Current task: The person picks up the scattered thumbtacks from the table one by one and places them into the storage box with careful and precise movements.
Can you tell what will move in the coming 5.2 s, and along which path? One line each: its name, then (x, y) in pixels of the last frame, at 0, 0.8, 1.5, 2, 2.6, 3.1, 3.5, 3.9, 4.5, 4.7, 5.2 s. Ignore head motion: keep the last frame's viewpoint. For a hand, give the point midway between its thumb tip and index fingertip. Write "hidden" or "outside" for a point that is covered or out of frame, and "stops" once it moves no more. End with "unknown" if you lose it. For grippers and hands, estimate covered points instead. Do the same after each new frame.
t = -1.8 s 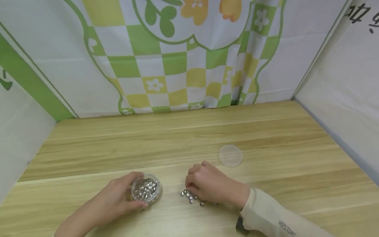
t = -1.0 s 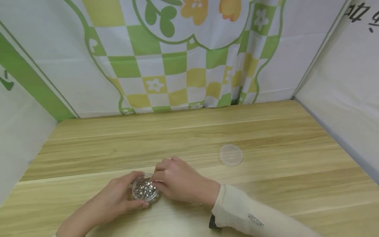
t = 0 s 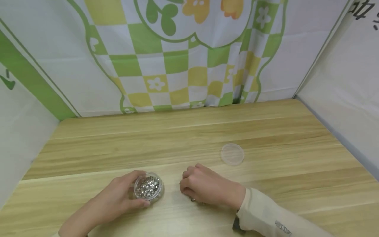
silver thumbtack: hidden hidden hidden hidden hidden hidden (212, 186) (212, 185) (159, 181) (148, 182) hidden
right hand: (179, 191) (142, 176) (177, 179) (177, 178) (139, 181) (148, 178) (192, 171) (205, 182) (157, 180) (147, 181) (205, 192)

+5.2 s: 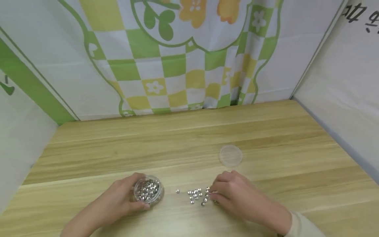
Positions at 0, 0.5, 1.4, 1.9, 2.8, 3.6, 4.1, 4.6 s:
round clear plastic storage box: (149, 190) (150, 195) (151, 196) (152, 199) (163, 201) stops
silver thumbtack: hidden (211, 193) (211, 193) (211, 193) (211, 193) (211, 193) (211, 192) (179, 190)
left hand: (146, 188) (148, 193) (149, 194) (149, 197) (160, 199) (162, 200) stops
right hand: (203, 193) (220, 203) (204, 203) (206, 199) (164, 189) (206, 188) (203, 193) (174, 189)

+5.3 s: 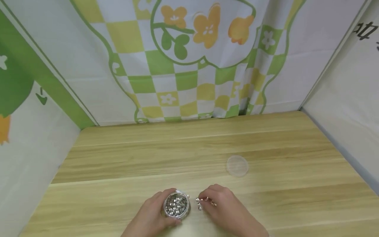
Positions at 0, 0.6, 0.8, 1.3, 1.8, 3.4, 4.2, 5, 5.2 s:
round clear plastic storage box: (176, 205) (177, 205) (177, 205) (177, 204) (178, 200) (182, 179) stops
silver thumbtack: hidden (223, 210) (222, 210) (194, 198) (182, 195) hidden hidden hidden hidden
silver thumbtack: (188, 196) (188, 196) (188, 196) (188, 196) (188, 196) (188, 196) (192, 193) (185, 178) (182, 173)
left hand: (175, 204) (175, 205) (174, 204) (175, 203) (177, 198) (179, 177) stops
right hand: (194, 198) (215, 207) (216, 208) (189, 196) (176, 194) (183, 173) (188, 189) (180, 176) (177, 170)

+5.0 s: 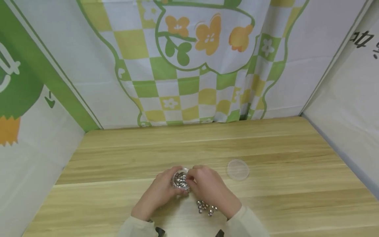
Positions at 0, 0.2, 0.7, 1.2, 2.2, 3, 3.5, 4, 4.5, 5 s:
silver thumbtack: (208, 203) (208, 203) (208, 203) (208, 200) (184, 175) hidden hidden hidden hidden hidden
silver thumbtack: (214, 203) (214, 203) (214, 203) (214, 203) (214, 203) (214, 203) (214, 203) (195, 179) (189, 177) hidden
right hand: (182, 178) (179, 173) (192, 183) (202, 198) (180, 174) (208, 196) (209, 199) (189, 179) (186, 179) (211, 198)

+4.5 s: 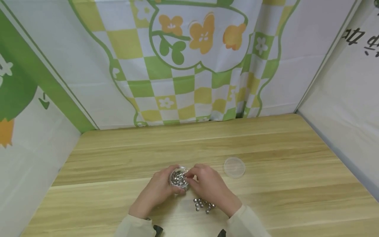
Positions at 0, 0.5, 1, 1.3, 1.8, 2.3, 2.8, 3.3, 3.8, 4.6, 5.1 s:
silver thumbtack: (213, 205) (213, 205) (214, 204) (210, 197) (184, 175) (180, 174) hidden hidden hidden hidden hidden
silver thumbtack: (211, 204) (211, 204) (211, 204) (211, 204) (211, 204) (211, 204) (211, 203) (210, 203) (190, 176) hidden hidden
right hand: (183, 178) (208, 196) (207, 202) (203, 195) (179, 175) (176, 174) (197, 190) (204, 200) (185, 177) (186, 181) (200, 200)

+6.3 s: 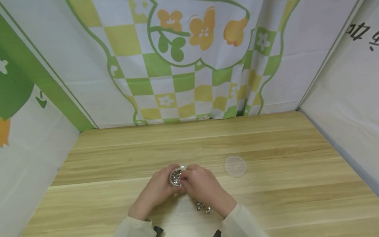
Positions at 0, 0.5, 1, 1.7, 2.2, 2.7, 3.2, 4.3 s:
silver thumbtack: hidden (202, 196) (193, 185) (182, 171) hidden hidden hidden hidden
silver thumbtack: (210, 208) (210, 208) (210, 208) (210, 208) (210, 208) (210, 207) (203, 196) hidden
right hand: (177, 179) (195, 193) unknown

